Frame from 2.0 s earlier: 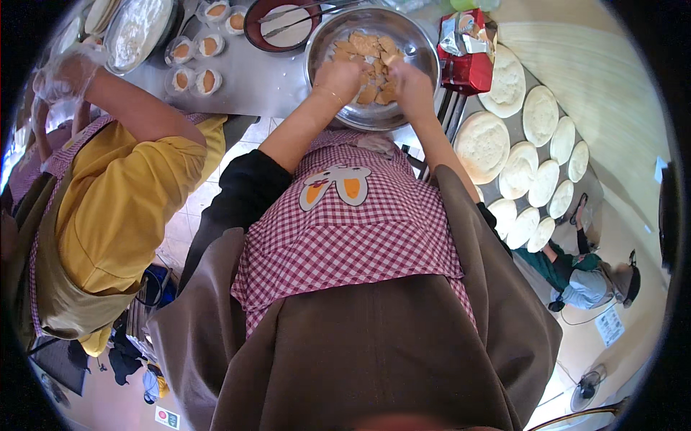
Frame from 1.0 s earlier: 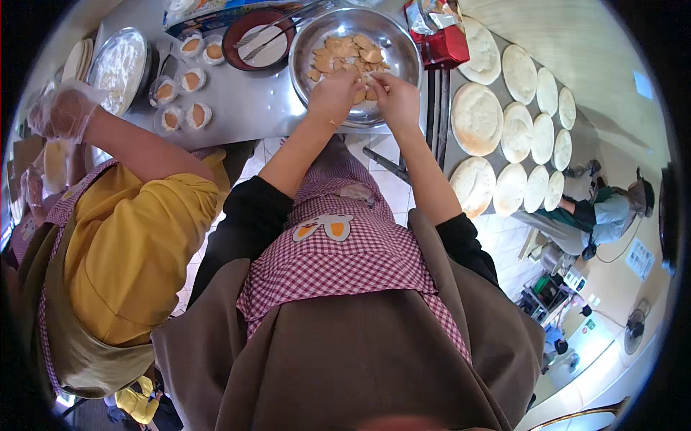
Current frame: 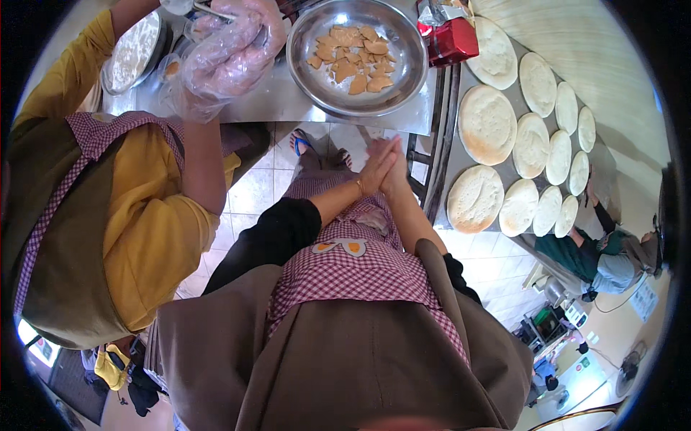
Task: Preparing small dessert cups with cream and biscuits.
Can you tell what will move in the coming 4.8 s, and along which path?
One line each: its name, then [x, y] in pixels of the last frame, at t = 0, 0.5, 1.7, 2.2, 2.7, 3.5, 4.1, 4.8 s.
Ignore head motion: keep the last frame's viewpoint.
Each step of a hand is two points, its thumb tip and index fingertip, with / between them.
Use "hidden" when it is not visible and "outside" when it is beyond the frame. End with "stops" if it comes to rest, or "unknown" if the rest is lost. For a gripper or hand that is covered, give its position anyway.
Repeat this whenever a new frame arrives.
brown biscuit piece: hidden hidden hidden hidden [335, 37] [333, 40] [307, 31] [256, 41]
left hand: [388, 154]/[389, 141] [404, 154]/[415, 154] [303, 141]/[295, 143] [282, 65]/[275, 61] [288, 43]/[283, 35] [286, 51]/[283, 42] [252, 72]/[244, 66] [201, 2]/[165, 10]
right hand: [403, 141]/[379, 138] [413, 170]/[401, 162] [407, 194]/[409, 192] [344, 39]/[350, 28] [331, 43]/[337, 29] [333, 42]/[336, 34] [310, 37]/[311, 29] [270, 20]/[263, 15]

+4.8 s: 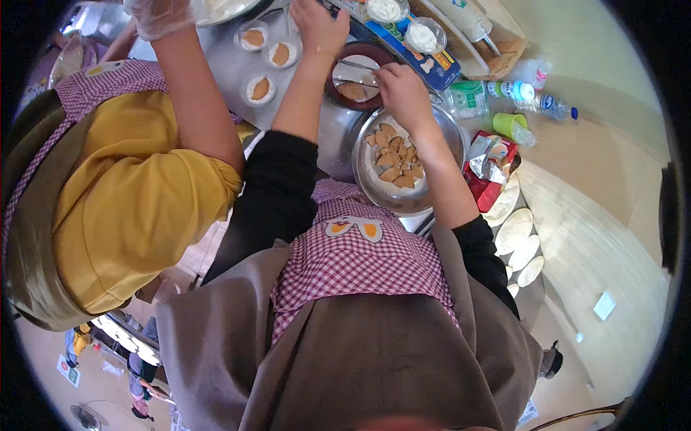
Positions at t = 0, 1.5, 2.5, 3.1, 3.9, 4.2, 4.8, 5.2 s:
metal tongs: [373, 74] [384, 76] [381, 82] [385, 90] [380, 81] [377, 84] [386, 87] [390, 92]
clear plastic cup of cream: hidden [309, 104] [340, 149] [343, 153] [347, 157] [344, 156] [321, 138] [318, 140]
brown biscuit piece: [352, 91] [356, 71] [353, 80] [364, 90] hidden hidden [344, 78] [344, 78]
left hand: [340, 7]/outside [329, 114]/[280, 85] [352, 167]/[327, 126] unknown
right hand: [378, 84]/[376, 73] [396, 90]/[400, 78] [393, 93]/[399, 82] [404, 96]/[402, 87] [394, 93]/[398, 83] [394, 94]/[397, 85] [406, 96]/[409, 87] [403, 105]/[403, 88]

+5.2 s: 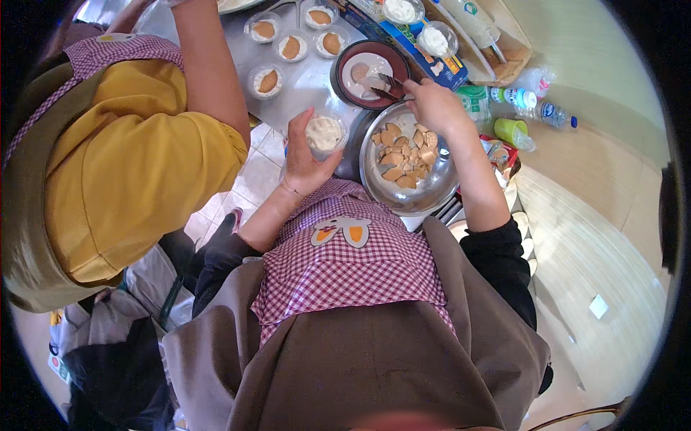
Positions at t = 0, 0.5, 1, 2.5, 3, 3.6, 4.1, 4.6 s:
metal tongs: [397, 91] [392, 82] [391, 82] [382, 80] [389, 82] [376, 88] [375, 93] [372, 100]
clear plastic cup of cream: [325, 134] [319, 133] [314, 133] [312, 105] [317, 93] [332, 87] [331, 91] [334, 94]
brown biscuit piece: [360, 72] [360, 72] [360, 72] [348, 81] [356, 77] [334, 84] [331, 92] [333, 94]
right hand: [411, 103]/[411, 87] [402, 90]/[411, 91] [402, 90]/[408, 81] [393, 84]/[399, 87] [404, 87]/[406, 90] [402, 101]/[403, 97] [394, 108]/[403, 98] [389, 115]/[396, 103]

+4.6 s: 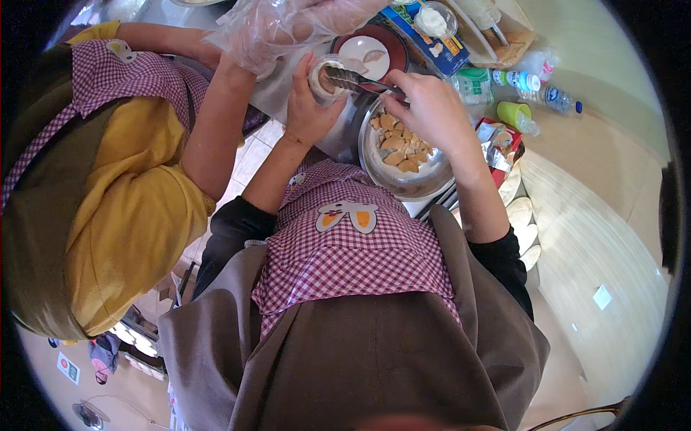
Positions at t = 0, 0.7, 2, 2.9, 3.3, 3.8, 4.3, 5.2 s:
metal tongs: [368, 84] [396, 70] [396, 69] [396, 54] [383, 59] [377, 66] [389, 67] [403, 52]
clear plastic cup of cream: [329, 79] [304, 91] hidden hidden hidden hidden hidden hidden
clear plastic cup of cream: outside outside outside [390, 0] [332, 15] [306, 55] [315, 59] [342, 56]
brown biscuit piece: [328, 79] [304, 90] hidden hidden hidden hidden hidden hidden
brown biscuit piece: hidden [354, 70] [354, 70] [354, 70] [354, 70] [346, 68] [355, 66] [343, 55]
left hand: [347, 96]/[309, 52] [318, 101]/[285, 72] outside [395, 4]/outside [347, 31]/[314, 3] [315, 70]/[283, 42] [327, 75]/[298, 44] [353, 74]/[328, 38]
right hand: [387, 99]/[394, 87] [410, 84]/[419, 81] [404, 82]/[418, 79] [405, 66]/[417, 66] [393, 67]/[406, 59] [391, 67]/[400, 75] [408, 74]/[411, 78] [421, 71]/[427, 63]

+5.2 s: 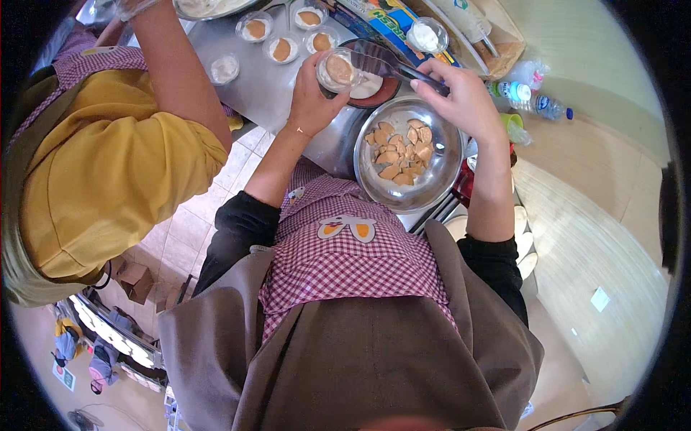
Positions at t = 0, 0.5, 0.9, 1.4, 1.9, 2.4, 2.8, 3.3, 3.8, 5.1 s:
metal tongs: [397, 67] [378, 78] [379, 79] [411, 76] [402, 97] [399, 90] [402, 76] [370, 84] [382, 82] [390, 87]
clear plastic cup of cream: [338, 71] [341, 72] [343, 73] [351, 29] outside [375, 3] [375, 3] [375, 3] [375, 3] hidden
clear plastic cup of cream: [426, 37] [426, 37] [426, 37] [426, 37] [426, 37] [426, 37] [424, 33] [341, 54] [313, 72] [355, 78]
brown biscuit piece: [339, 70] [340, 73] [342, 74] [350, 28] outside [375, 2] [375, 2] [375, 2] [375, 2] hidden
left hand: [348, 89]/[325, 53] [354, 91]/[328, 53] [354, 93]/[330, 55] [361, 47]/[338, 14] [370, 18]/outside [393, 37]/[388, 15] [424, 46]/[428, 11] [350, 77]/[333, 29] [322, 87]/[301, 50] [357, 96]/[343, 53]
right hand: [415, 85]/[421, 77] [400, 94]/[408, 85] [398, 96]/[408, 87] [427, 96]/[432, 94] [414, 116]/[420, 114] [409, 105]/[417, 106] [401, 89]/[415, 91] [383, 86]/[388, 83] [400, 88]/[403, 88] [408, 100]/[418, 92]

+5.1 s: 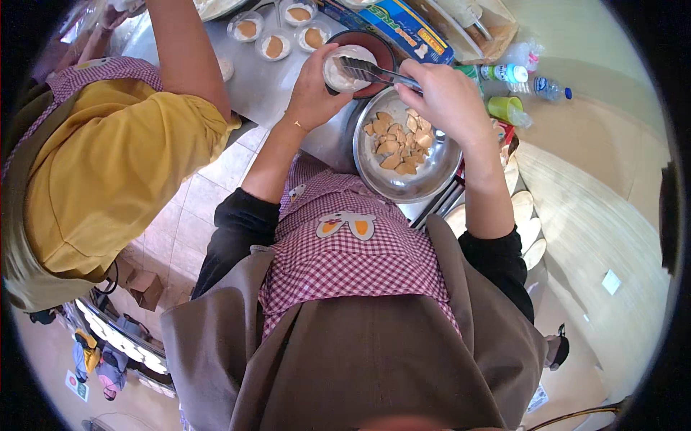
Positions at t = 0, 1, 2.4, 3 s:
metal tongs: [381, 74] [383, 66] [357, 73] [357, 73]
clear plastic cup of cream: [348, 69] [304, 105] [315, 111] [315, 113]
brown biscuit piece: [345, 68] [308, 102] [320, 109] [320, 110]
left hand: [351, 87]/[334, 45] [317, 118]/[295, 83] [326, 125]/[309, 91] [327, 127]/[307, 92]
right hand: [401, 87]/[411, 78] [401, 69]/[411, 63] [393, 137]/[394, 132] [426, 132]/[424, 127]

